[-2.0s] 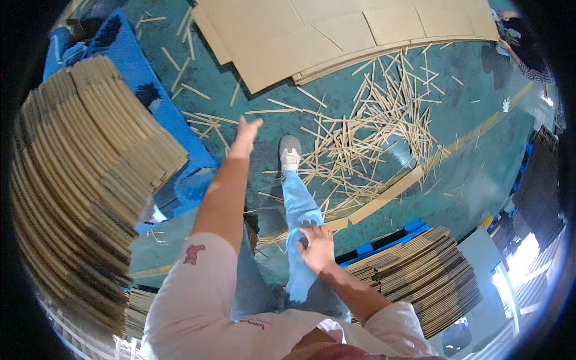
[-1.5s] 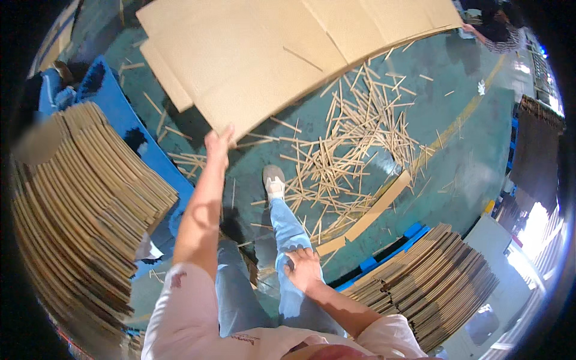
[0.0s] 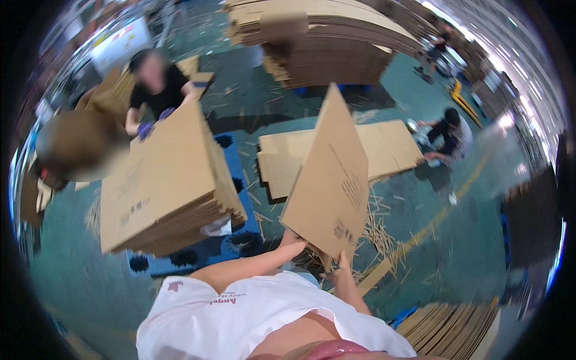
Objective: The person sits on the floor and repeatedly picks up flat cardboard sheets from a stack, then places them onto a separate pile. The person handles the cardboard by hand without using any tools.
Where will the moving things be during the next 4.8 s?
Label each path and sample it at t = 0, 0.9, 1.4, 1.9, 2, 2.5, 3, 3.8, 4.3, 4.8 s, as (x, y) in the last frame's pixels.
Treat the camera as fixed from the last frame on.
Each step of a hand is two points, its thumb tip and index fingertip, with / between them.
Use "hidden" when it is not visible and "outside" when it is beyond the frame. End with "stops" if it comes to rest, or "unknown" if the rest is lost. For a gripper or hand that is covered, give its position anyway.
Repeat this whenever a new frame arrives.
printed flat cardboard box sheet: (331, 175) (94, 168) (94, 172) (123, 172) (110, 170) (111, 177) (140, 180) (138, 176) (138, 184) (135, 167)
left hand: (312, 235)/(312, 228) (134, 245)/(135, 229) (149, 235)/(148, 229) (169, 233)/(168, 226) (169, 232)/(168, 225) (161, 230)/(158, 219) (107, 212)/(106, 219) (103, 212)/(104, 222) (164, 185)/(158, 172) (173, 237)/(168, 220)
right hand: (347, 246)/(335, 248) (214, 213)/(208, 212) (165, 240)/(166, 242) (256, 160)/(263, 153) (207, 178)/(209, 168) (193, 208)/(191, 191) (207, 143)/(219, 133) (203, 143)/(211, 138) (201, 144)/(211, 137) (190, 160)/(196, 144)

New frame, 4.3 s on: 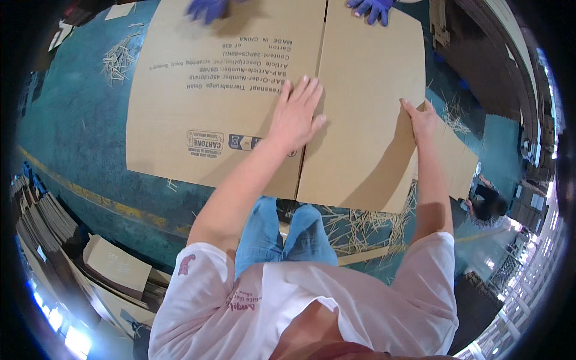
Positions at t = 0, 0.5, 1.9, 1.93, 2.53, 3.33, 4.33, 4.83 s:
printed flat cardboard box sheet: (277, 101) (288, 83) hidden hidden hidden (288, 81) stops
printed flat cardboard box sheet: (452, 157) (452, 157) (452, 157) (452, 157) (456, 169) (506, 253) (475, 257) (465, 327)
left hand: (317, 120)/(316, 88) (287, 201)/(297, 178) (356, 154)/(345, 145) (357, 151)/(344, 142) (384, 196)/(383, 193) (406, 229)/(406, 215) (442, 245)/(439, 217) (423, 266)/(432, 249)
right hand: (403, 101)/(413, 99) (374, 108)/(395, 94) (363, 228)/(366, 224) (364, 228)/(367, 224) (377, 219)/(392, 216) (474, 261)/(473, 252) (414, 241)/(410, 244) (403, 285)/(401, 285)

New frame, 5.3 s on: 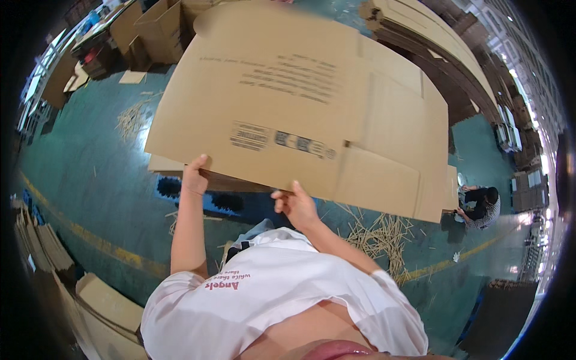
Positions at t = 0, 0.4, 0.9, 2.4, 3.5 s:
printed flat cardboard box sheet: (301, 117) (260, 125) (270, 126) (265, 147) (267, 154)
left hand: (203, 154)/(204, 147) (232, 182)/(219, 163) (259, 183)/(264, 171) (154, 123)/(156, 133) (222, 150)/(219, 133)
right hand: (296, 181)/(278, 185) (312, 200)/(306, 203) (388, 178)/(379, 186) (350, 110)/(352, 114) (339, 112)/(352, 114)

